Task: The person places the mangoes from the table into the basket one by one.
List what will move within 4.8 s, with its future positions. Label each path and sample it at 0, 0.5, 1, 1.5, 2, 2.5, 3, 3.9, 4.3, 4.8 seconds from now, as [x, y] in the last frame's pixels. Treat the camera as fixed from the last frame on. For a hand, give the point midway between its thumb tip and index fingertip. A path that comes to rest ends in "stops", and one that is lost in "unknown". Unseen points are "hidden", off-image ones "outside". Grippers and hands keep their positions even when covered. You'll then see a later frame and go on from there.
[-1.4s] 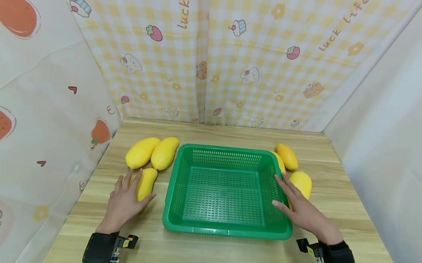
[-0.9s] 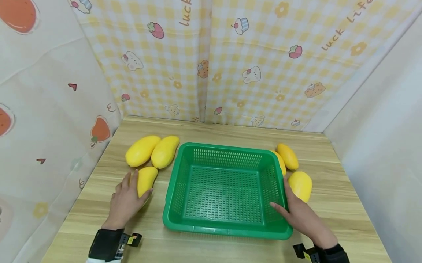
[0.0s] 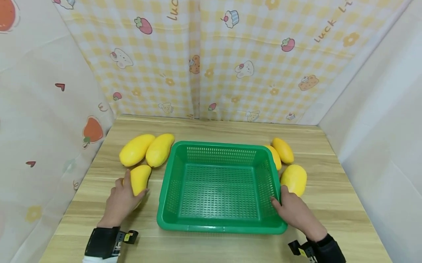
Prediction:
yellow mango: [137, 184] [138, 176] [144, 162] [159, 154] [172, 146] [184, 149] [198, 152] [210, 166] [208, 172] [208, 170]
left hand: [132, 182] [131, 174] [137, 161] [152, 154] [168, 147] [179, 151] [194, 152] [207, 167] [206, 173] [206, 172]

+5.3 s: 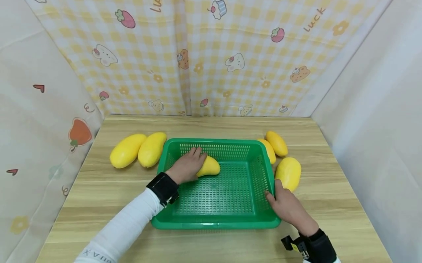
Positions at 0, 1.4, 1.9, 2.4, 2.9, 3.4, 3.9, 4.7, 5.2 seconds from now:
yellow mango: [152, 149] [152, 149] [152, 149] [152, 149] [152, 149] [152, 149] [156, 147] [155, 157] [151, 169]
left hand: [200, 167] [201, 165] [186, 150] [165, 140] [150, 148] [150, 150] [149, 150] [148, 150] [148, 158]

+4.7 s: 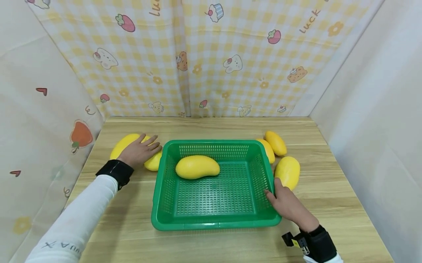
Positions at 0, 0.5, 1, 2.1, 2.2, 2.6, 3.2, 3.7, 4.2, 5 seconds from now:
yellow mango: [152, 155] [148, 162] [136, 171] [168, 173] [172, 172] [187, 171] [209, 170] [223, 168] [230, 171] [241, 172]
left hand: [149, 151] [149, 158] [130, 169] [161, 167] [166, 168] [183, 169] [206, 165] [220, 165] [230, 169] [240, 171]

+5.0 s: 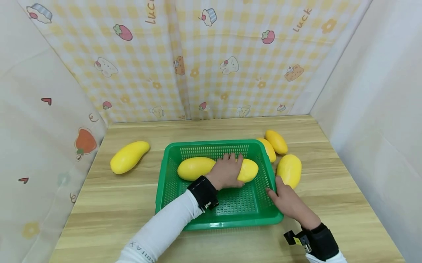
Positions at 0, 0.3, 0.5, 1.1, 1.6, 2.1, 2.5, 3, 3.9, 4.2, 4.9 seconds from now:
yellow mango: [240, 170] [242, 171] [241, 171] [237, 172] [235, 170] [231, 170] stops
left hand: [241, 170] [244, 171] [244, 172] [241, 172] [238, 171] [237, 169] [232, 170] [209, 168] [136, 148] [126, 153] [123, 154]

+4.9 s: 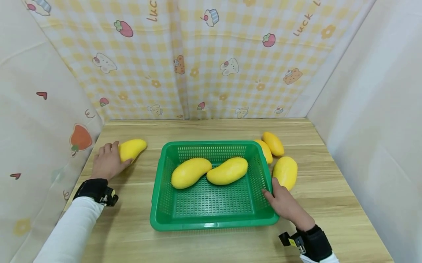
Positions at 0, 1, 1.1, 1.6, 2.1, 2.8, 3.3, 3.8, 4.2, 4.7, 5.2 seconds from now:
yellow mango: [127, 152] [130, 150] [133, 148] [144, 141] [161, 151] [187, 169] [195, 176] [195, 178] [197, 183] [198, 185] [198, 190]
left hand: [120, 152] [123, 153] [125, 151] [135, 144] [151, 155] [176, 172] [187, 177] [189, 180] [190, 185] [191, 190] [192, 195]

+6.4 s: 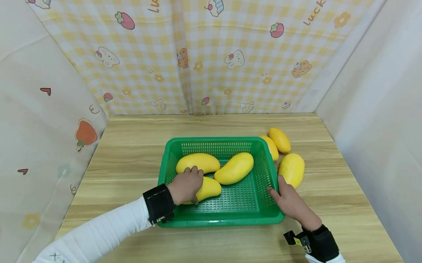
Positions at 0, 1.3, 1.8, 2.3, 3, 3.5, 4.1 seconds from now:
left hand: [195, 194] [162, 163] [164, 171] stops
right hand: [268, 185] [268, 187] [268, 187] [287, 177] [296, 169] [291, 172] [290, 172]

